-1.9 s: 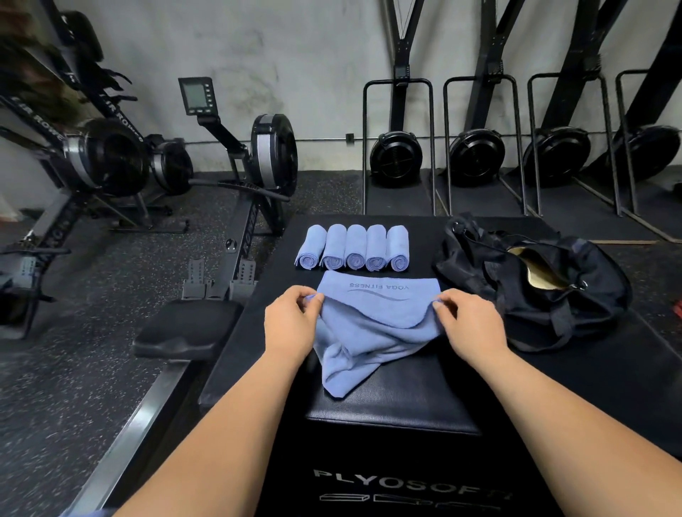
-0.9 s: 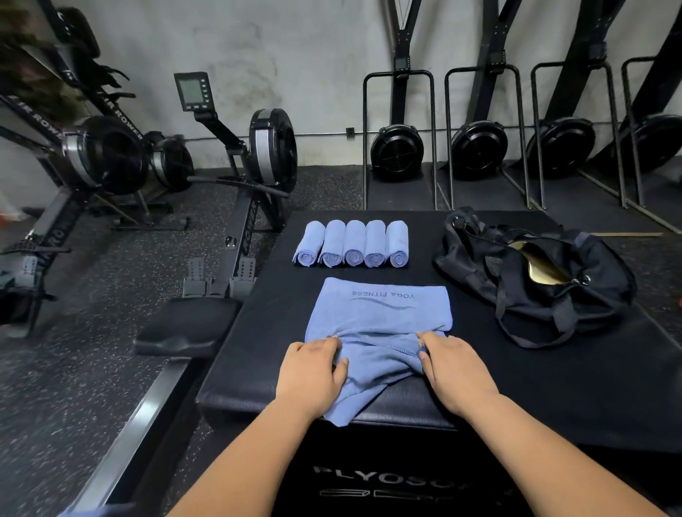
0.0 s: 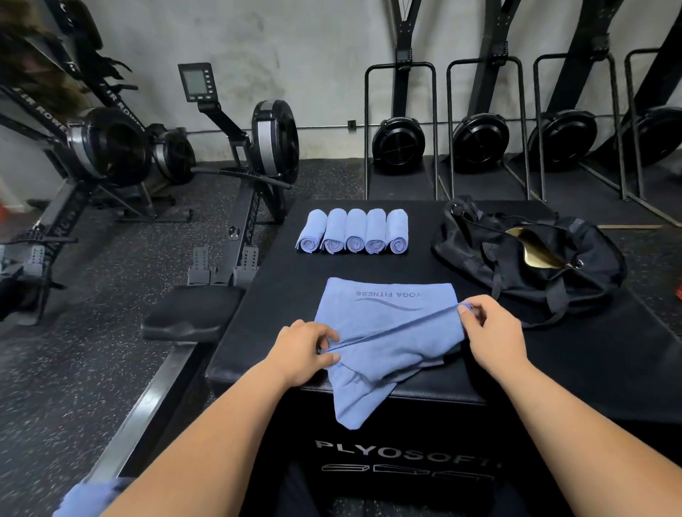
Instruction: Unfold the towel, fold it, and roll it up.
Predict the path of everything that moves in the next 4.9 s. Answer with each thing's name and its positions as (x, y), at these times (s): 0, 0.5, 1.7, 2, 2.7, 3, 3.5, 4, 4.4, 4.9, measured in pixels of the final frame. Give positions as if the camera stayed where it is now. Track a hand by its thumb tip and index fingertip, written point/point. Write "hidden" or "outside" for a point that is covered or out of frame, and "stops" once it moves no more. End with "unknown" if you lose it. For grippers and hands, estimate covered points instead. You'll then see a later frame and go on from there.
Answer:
light blue towel: (387, 339) (387, 340) (384, 336) (385, 340) (386, 338) (385, 336) (380, 299) (375, 227) (378, 214) (386, 223)
left hand: (338, 355)/(337, 340) (322, 352)/(318, 349) (331, 276)/(331, 275) (332, 278)/(332, 274) (337, 279)/(336, 272) (332, 277)/(331, 278) (312, 232)/(309, 237) (277, 157)/(272, 161) (272, 138)/(265, 141) (275, 146)/(271, 151)
right hand: (463, 309)/(462, 312) (467, 302)/(465, 305) (449, 284)/(450, 286) (451, 286)/(455, 284) (451, 282)/(453, 276) (447, 285)/(446, 282) (457, 237)/(456, 230) (483, 162)/(482, 155) (506, 125)/(505, 129) (512, 137)/(514, 142)

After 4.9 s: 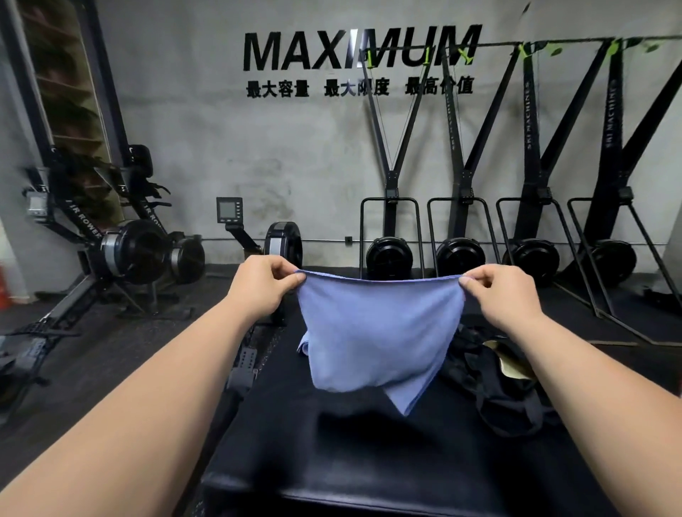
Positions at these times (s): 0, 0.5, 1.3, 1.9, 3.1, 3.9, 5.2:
light blue towel: (379, 335) (379, 363) (384, 385) (377, 452) (382, 443) (383, 432) (382, 434)
left hand: (301, 276)/(297, 279) (294, 276)/(290, 280) (293, 287)/(293, 296) (309, 373)/(310, 379) (353, 410)/(341, 386) (316, 481)/(315, 470) (299, 499)/(293, 497)
right hand: (465, 278)/(466, 281) (441, 295)/(443, 296) (468, 291)/(464, 293) (446, 379)/(441, 381) (398, 403)/(413, 387) (358, 454)/(362, 428) (359, 454)/(361, 429)

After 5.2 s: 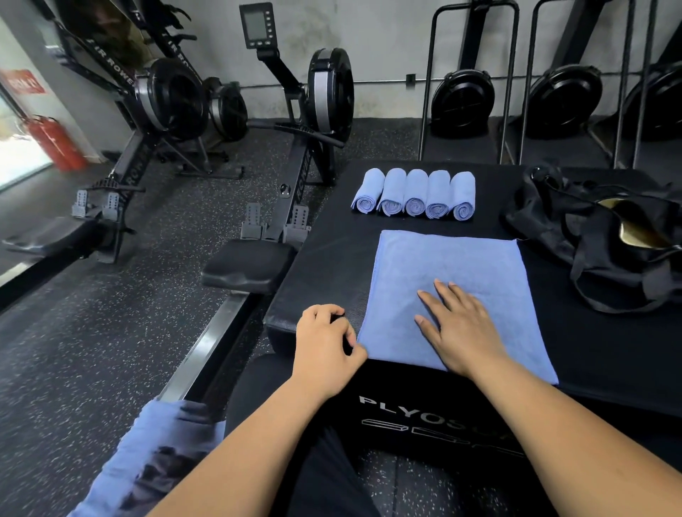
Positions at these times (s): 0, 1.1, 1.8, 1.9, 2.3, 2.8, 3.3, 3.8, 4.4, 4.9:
light blue towel: (452, 297) (455, 302) (457, 298) (457, 299) (460, 319) (464, 315) (460, 300) (461, 297) (460, 295) (462, 302)
left hand: (358, 347)/(351, 345) (386, 356)/(391, 325) (366, 339)/(370, 337) (365, 336)/(367, 336) (362, 333)/(361, 339) (377, 286)/(379, 292) (387, 277)/(390, 267) (392, 285)/(388, 258) (392, 289)/(386, 258) (380, 300)/(392, 289)
right hand: (423, 314)/(424, 289) (506, 389)/(514, 338) (562, 369)/(559, 358) (564, 368)/(561, 357) (574, 367)/(574, 364) (562, 316)/(562, 320) (540, 295)/(538, 282) (545, 299)/(539, 278) (546, 303)/(552, 284) (552, 330)/(544, 312)

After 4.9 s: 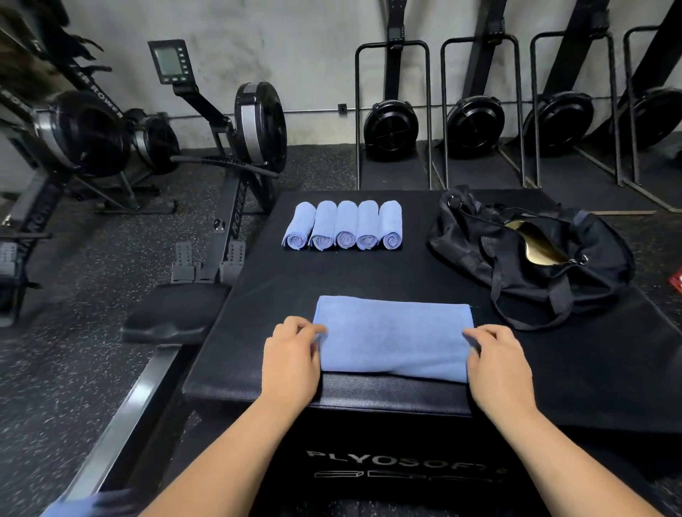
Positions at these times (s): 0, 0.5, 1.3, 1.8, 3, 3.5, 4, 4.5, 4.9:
left hand: (312, 346)/(323, 333) (369, 338)/(360, 304) (351, 347)/(345, 319) (349, 343)/(343, 313) (379, 399)/(381, 354) (363, 426)/(365, 388) (357, 403)/(357, 400) (353, 390)/(348, 396) (354, 389)/(360, 391)
right hand: (479, 355)/(470, 337) (406, 344)/(411, 310) (380, 343)/(394, 312) (367, 333)/(378, 307) (409, 390)/(412, 345) (436, 418)/(437, 380) (450, 411)/(447, 400) (446, 399)/(444, 384) (446, 395)/(439, 393)

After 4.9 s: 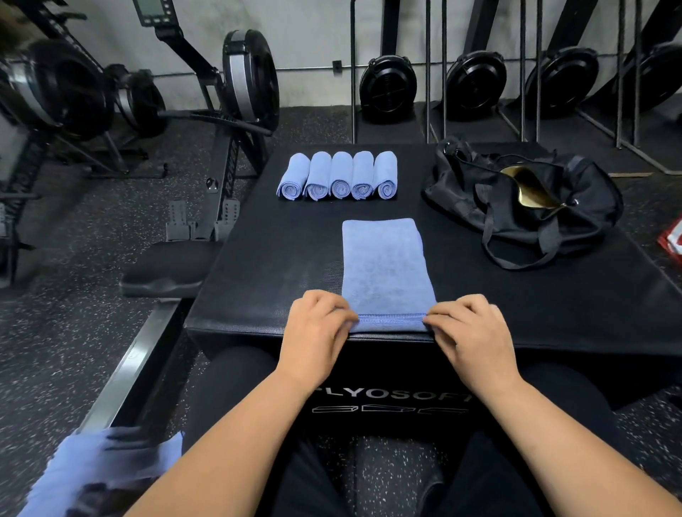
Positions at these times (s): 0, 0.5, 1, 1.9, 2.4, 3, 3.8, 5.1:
left hand: (349, 318)/(355, 319) (353, 332)/(355, 315) (346, 316)/(345, 312) (354, 325)/(357, 309) (343, 307)/(343, 292) (342, 305)/(347, 298) (347, 310)/(345, 293) (350, 312)/(347, 291)
right hand: (436, 322)/(429, 321) (432, 330)/(426, 317) (432, 319)/(428, 305) (432, 324)/(425, 309) (433, 309)/(433, 295) (434, 313)/(433, 304) (432, 311)/(433, 294) (428, 314)/(431, 292)

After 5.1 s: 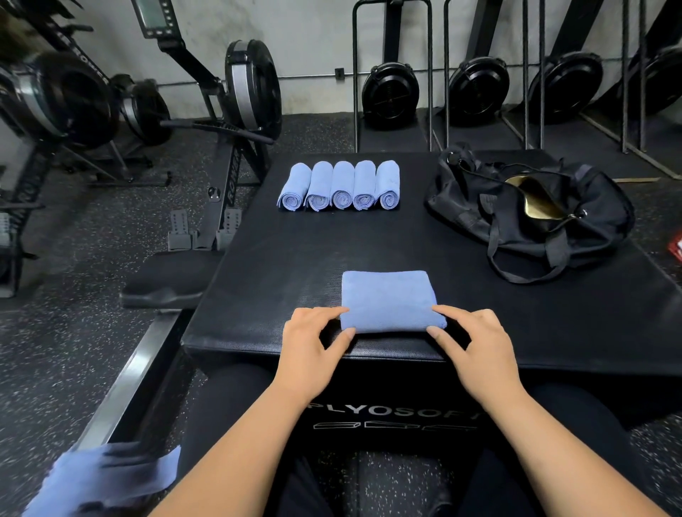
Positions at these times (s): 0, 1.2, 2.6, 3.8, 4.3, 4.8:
light blue towel: (390, 304) (390, 305) (354, 300) (308, 215) (303, 170) (303, 169)
left hand: (351, 329)/(348, 308) (351, 316)/(350, 296) (356, 290)/(331, 285) (292, 222)/(284, 212) (286, 225)/(270, 209) (291, 227)/(271, 211)
right hand: (432, 332)/(435, 309) (424, 322)/(425, 298) (370, 316)/(380, 320) (312, 228)/(317, 201) (302, 171)/(309, 153) (303, 165)/(309, 157)

